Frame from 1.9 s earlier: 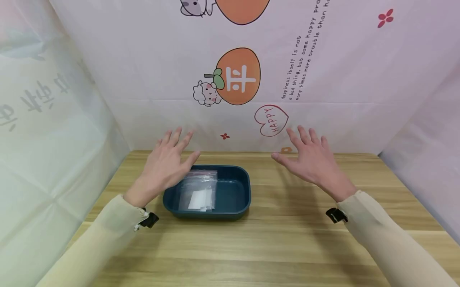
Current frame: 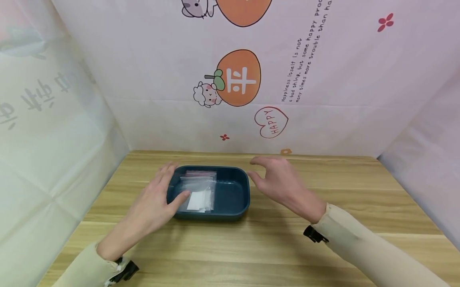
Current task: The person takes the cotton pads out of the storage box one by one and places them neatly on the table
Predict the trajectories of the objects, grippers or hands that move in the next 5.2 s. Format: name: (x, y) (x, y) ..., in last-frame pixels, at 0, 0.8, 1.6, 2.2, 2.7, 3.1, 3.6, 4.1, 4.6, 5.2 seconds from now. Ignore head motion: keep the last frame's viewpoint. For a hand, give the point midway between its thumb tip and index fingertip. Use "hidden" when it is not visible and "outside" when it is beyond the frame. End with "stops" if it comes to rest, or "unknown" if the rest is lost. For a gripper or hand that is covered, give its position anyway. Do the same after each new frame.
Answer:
clear zip bag with white cotton pad: (198, 195) (198, 195) (198, 195) (196, 195) (193, 195) (191, 194) (192, 190) (215, 179) (267, 165) (272, 182)
left hand: (188, 177) (173, 193) (173, 197) stops
right hand: (252, 169) (226, 176) (215, 183) (211, 187) (201, 184) (193, 184) (199, 183) (220, 170) (273, 156) (278, 174)

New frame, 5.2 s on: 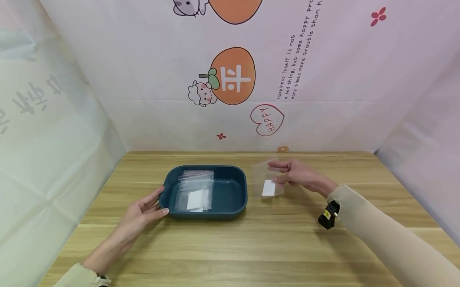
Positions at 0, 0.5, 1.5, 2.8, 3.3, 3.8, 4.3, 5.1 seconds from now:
right hand: (275, 172) (277, 175) (282, 178) (235, 175) (216, 186) (212, 187) (207, 184) (190, 190)

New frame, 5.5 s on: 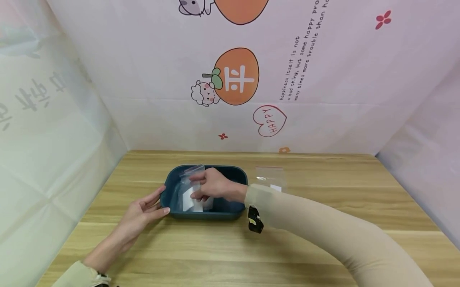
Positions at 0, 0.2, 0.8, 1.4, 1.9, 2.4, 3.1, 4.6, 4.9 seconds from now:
clear zip bag with white cotton pad: (190, 189) (194, 184) (227, 172) (274, 194) (282, 219) (279, 228) (279, 229) (284, 231) (284, 231)
right hand: (194, 188) (198, 183) (232, 168) (281, 191) (288, 214) (288, 222) (292, 224) (293, 220) (280, 204)

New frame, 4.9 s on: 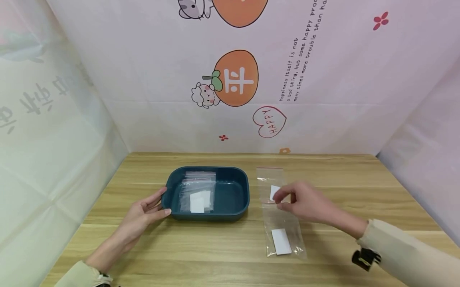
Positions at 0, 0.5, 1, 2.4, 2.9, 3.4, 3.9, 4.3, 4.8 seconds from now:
clear zip bag with white cotton pad: (196, 197) (196, 197) (196, 197) (192, 195) (198, 189) (221, 177) (260, 169) (287, 176) (297, 180)
right hand: (280, 205) (239, 188) (222, 184) (192, 190) (202, 186) (224, 170) (264, 164) (291, 169) (303, 173)

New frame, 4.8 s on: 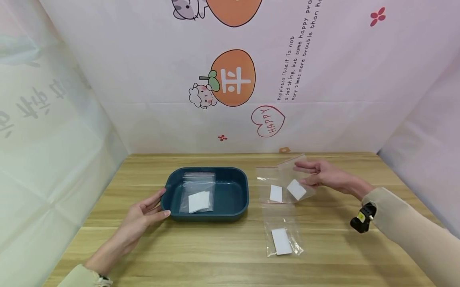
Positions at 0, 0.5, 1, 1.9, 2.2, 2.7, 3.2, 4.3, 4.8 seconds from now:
right hand: (303, 172) (307, 175) (309, 177) (308, 177) (307, 178) (308, 179) (306, 178) (236, 180) (220, 187)

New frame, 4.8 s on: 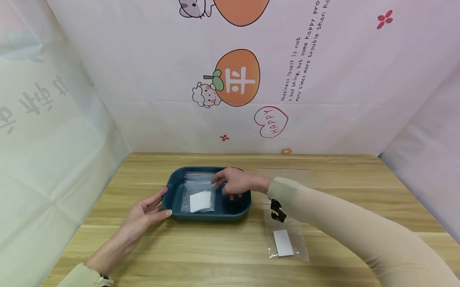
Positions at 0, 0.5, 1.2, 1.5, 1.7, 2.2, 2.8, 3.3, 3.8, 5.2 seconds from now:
clear zip bag with white cotton pad: (198, 196) (196, 196) (189, 194) (188, 194) (190, 192) (197, 186) (232, 178) (280, 201) (309, 224) (322, 235)
right hand: (222, 187) (219, 187) (195, 182) (190, 185) (192, 184) (202, 183) (237, 174) (285, 195) (317, 220) (329, 227)

